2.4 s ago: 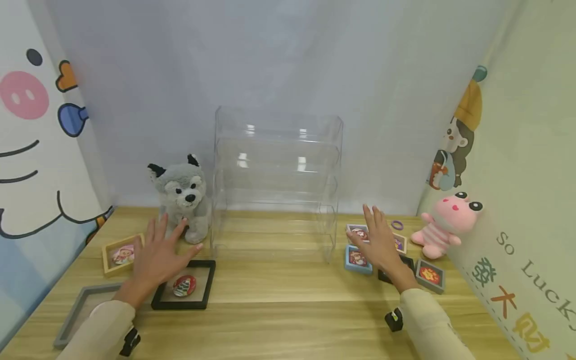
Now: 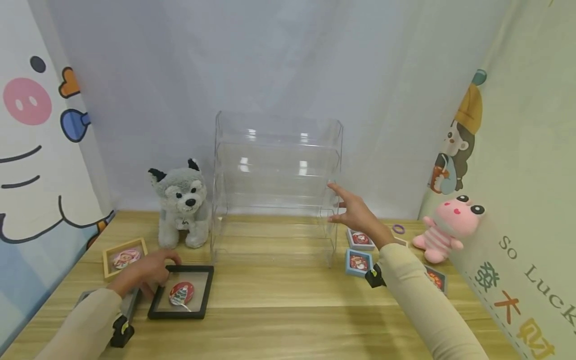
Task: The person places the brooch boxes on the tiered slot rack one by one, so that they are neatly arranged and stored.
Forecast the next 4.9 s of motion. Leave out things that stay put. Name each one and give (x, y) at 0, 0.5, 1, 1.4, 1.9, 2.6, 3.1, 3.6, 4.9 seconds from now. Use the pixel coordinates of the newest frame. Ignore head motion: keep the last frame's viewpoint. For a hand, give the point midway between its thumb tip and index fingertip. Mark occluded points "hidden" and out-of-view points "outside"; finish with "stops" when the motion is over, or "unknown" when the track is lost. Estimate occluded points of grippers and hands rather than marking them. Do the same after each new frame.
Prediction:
black brooch box with Christmas tree badge: (182, 293) (185, 291) (189, 287) (201, 254) (215, 194) (233, 143) (242, 131) (247, 130) (248, 142)
left hand: (175, 267) (180, 265) (185, 257) (194, 227) (204, 174) (217, 128) (227, 118) (234, 119) (237, 127)

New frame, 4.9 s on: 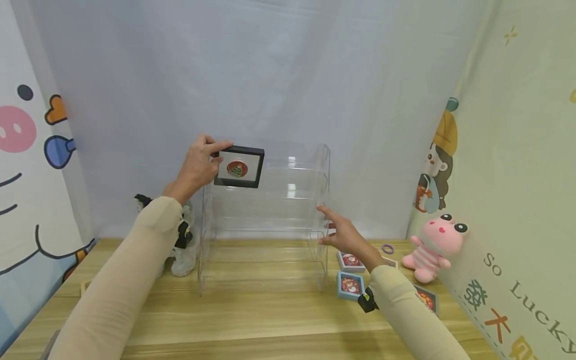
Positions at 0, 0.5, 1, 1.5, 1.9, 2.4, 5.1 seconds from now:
left hand: (227, 152) (229, 156) (228, 159) (224, 155) (199, 164) (156, 191) unknown

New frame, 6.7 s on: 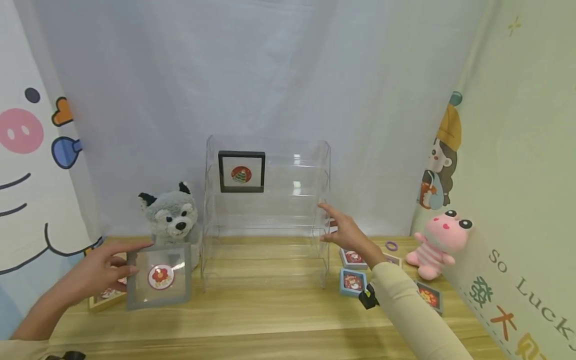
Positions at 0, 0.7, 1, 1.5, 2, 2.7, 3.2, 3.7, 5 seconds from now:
gray brooch box with red flower badge: (160, 275) (228, 229) (253, 207) (286, 177) (298, 161) (302, 166) (304, 174) stops
left hand: (152, 252) (217, 209) (239, 188) (269, 161) (282, 149) (290, 154) (292, 159) stops

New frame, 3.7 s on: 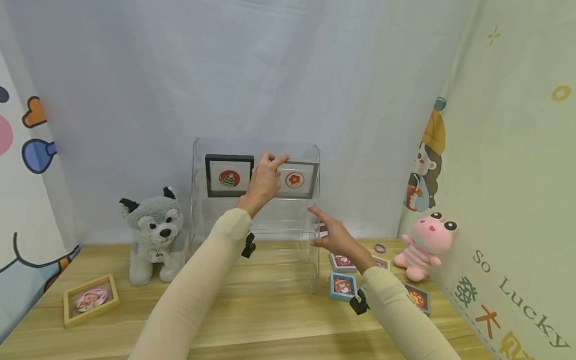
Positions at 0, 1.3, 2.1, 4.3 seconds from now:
left hand: (281, 163) (281, 164) (246, 162) unknown

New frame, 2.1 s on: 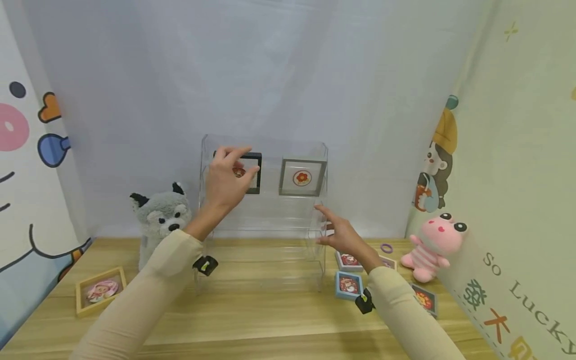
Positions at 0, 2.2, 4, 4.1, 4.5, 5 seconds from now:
yellow brooch box with pink badge: (102, 291) (102, 291) hidden (95, 291) (98, 282) (111, 253)

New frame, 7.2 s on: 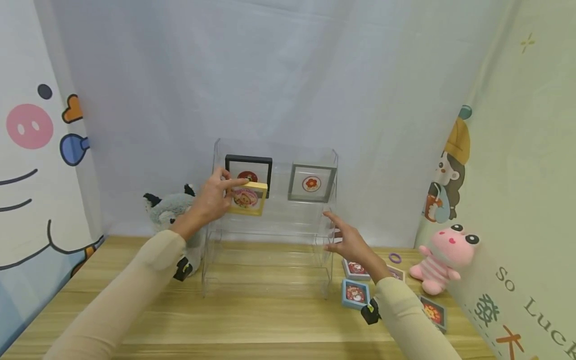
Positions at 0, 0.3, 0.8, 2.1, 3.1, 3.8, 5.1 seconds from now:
yellow brooch box with pink badge: (246, 198) (245, 205) (243, 210) stops
left hand: (240, 186) (239, 191) (237, 196) (234, 195) (225, 194) (216, 231) (221, 253)

